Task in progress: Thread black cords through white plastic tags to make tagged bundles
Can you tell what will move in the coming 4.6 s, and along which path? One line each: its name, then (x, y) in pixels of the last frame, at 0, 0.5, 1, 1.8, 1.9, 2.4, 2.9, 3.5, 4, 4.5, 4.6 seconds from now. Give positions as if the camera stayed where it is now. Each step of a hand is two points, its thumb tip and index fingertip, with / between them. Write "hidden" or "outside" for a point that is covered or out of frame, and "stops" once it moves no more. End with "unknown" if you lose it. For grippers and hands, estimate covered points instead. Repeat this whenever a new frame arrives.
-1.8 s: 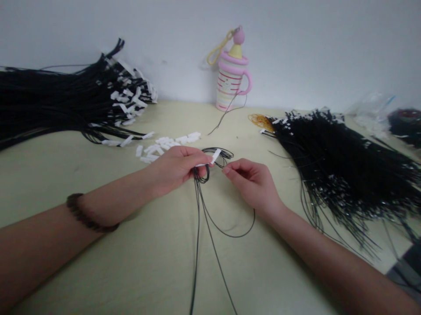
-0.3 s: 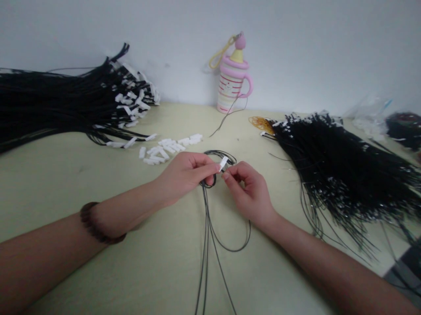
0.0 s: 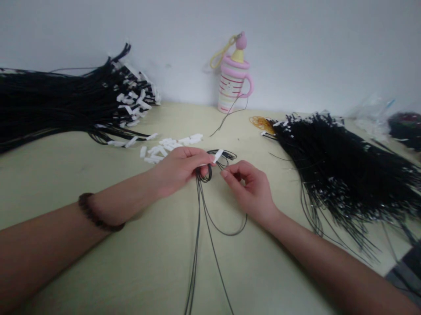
black cord bundle with white tags: (207, 173) (208, 187) (211, 178) (205, 179) (204, 179) (204, 180) (204, 175) stops
left hand: (215, 160)/(210, 171) (211, 173)/(202, 184) (220, 179)/(216, 188) (219, 166)/(212, 177) (219, 167)/(212, 176) (219, 167)/(213, 177) (216, 161)/(212, 167) (215, 160)/(212, 166) (215, 160)/(211, 166) (216, 161)/(210, 168) (216, 161)/(211, 170)
right hand: (225, 174)/(224, 178) (224, 190)/(220, 191) (238, 179)/(233, 168) (197, 212)/(199, 209) (198, 214)/(199, 208) (213, 214)/(208, 215) (320, 123)/(320, 124) (228, 177)/(226, 185) (228, 176)/(227, 183) stops

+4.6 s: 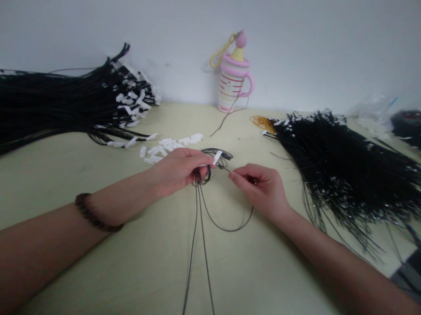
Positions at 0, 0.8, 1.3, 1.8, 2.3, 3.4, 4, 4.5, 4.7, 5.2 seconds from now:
black cord bundle with white tags: (205, 175) (212, 177) (236, 192) (208, 172) (204, 167) (204, 168) (204, 168) (205, 168) (205, 168) (209, 171)
left hand: (217, 161)/(211, 170) (221, 167)/(213, 183) (221, 203)/(209, 212) (219, 165)/(212, 176) (214, 156)/(215, 163) (215, 156)/(213, 166) (213, 157)/(213, 166) (215, 158)/(211, 169) (215, 158)/(210, 170) (217, 161)/(209, 176)
right hand: (232, 175)/(231, 181) (229, 180)/(224, 182) (234, 173)/(227, 168) (210, 213)/(215, 213) (221, 214)/(217, 206) (229, 177)/(225, 183) (229, 175)/(224, 177) (229, 172)/(225, 176) (229, 171)/(226, 176) (227, 173)/(222, 177)

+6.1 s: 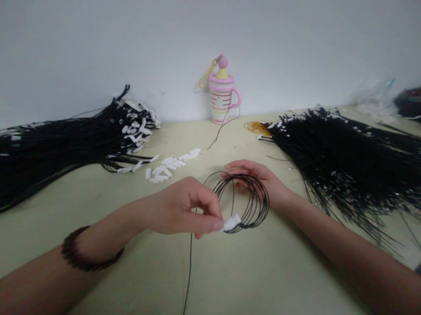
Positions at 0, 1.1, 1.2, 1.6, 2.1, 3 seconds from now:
black cord bundle with white tags: (234, 210) (210, 181) (210, 181) (209, 181) (209, 181) (214, 182)
left hand: (219, 223)/(211, 233) (215, 173)/(215, 180) (215, 173)/(215, 180) (214, 171)/(213, 179) (213, 172)/(213, 179) (217, 174)/(212, 189)
right hand: (236, 179)/(230, 169) (291, 133)/(288, 135) (262, 157)/(260, 162) (236, 193)/(235, 201) (235, 194)/(236, 202) (227, 190)/(221, 191)

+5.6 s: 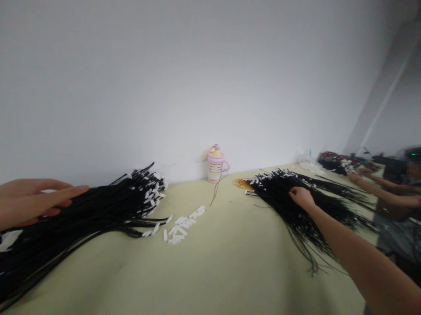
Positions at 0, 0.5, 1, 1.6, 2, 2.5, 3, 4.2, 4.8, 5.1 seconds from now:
black cord bundle with white tags: hidden (304, 157) (251, 206) (226, 238) (226, 245) (223, 261) (216, 291) (228, 268) (231, 277) (233, 280)
small white plastic tag: hidden hidden hidden hidden hidden hidden hidden (230, 223) (231, 232) (232, 232)
right hand: (289, 190)/(290, 188) (307, 154)/(302, 154) (262, 203)/(260, 215) (216, 202)/(216, 206) (207, 206)/(207, 216) outside (311, 314)/outside (233, 220)/(232, 219) (233, 229)/(232, 229) (233, 226)/(230, 226)

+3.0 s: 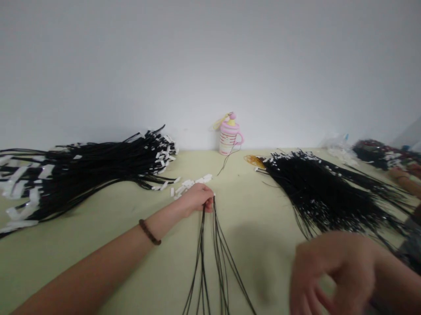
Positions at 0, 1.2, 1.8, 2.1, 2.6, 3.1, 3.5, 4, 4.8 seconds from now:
black cord bundle with white tags: (210, 245) (223, 231) (225, 238) stops
small white plastic tag: hidden (232, 194) (232, 202) (233, 202) (233, 196) (231, 200) stops
left hand: (216, 198)/(214, 198) (225, 194)/(225, 199) (228, 200)/(229, 207) (230, 204)/(231, 212) (228, 200)/(230, 205) stops
right hand: (299, 291)/(268, 281) (237, 191)/(235, 190) (235, 199)/(234, 199) (235, 196)/(233, 196) (235, 199)/(233, 189) (235, 199)/(231, 198) (234, 202)/(230, 201) stops

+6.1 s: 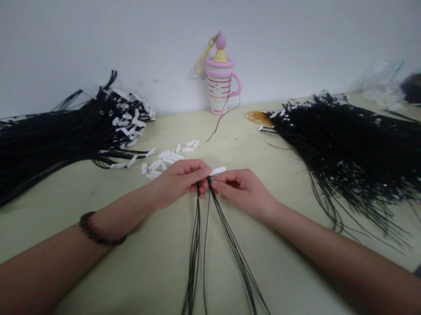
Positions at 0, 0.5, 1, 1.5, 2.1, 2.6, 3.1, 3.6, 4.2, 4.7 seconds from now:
small white plastic tag: (219, 171) (214, 162) (214, 163) (213, 163) (216, 167) (217, 168) (217, 171) (217, 168) (224, 180) (220, 170)
left hand: (212, 172)/(211, 181) (209, 166)/(209, 172) (209, 167)/(209, 173) (209, 168)/(208, 173) (213, 169)/(211, 176) (214, 170)/(211, 179) (216, 173)/(212, 181) (213, 170)/(210, 178) (218, 181)/(214, 190) (214, 172)/(211, 181)
right hand: (213, 185)/(212, 195) (273, 147)/(261, 146) (332, 100)/(324, 105) (233, 176)/(234, 184) (232, 176)/(237, 185) (230, 179)/(234, 186) (227, 180)/(228, 186) (226, 179)/(225, 182) (243, 171)/(228, 151) (214, 192)/(217, 200)

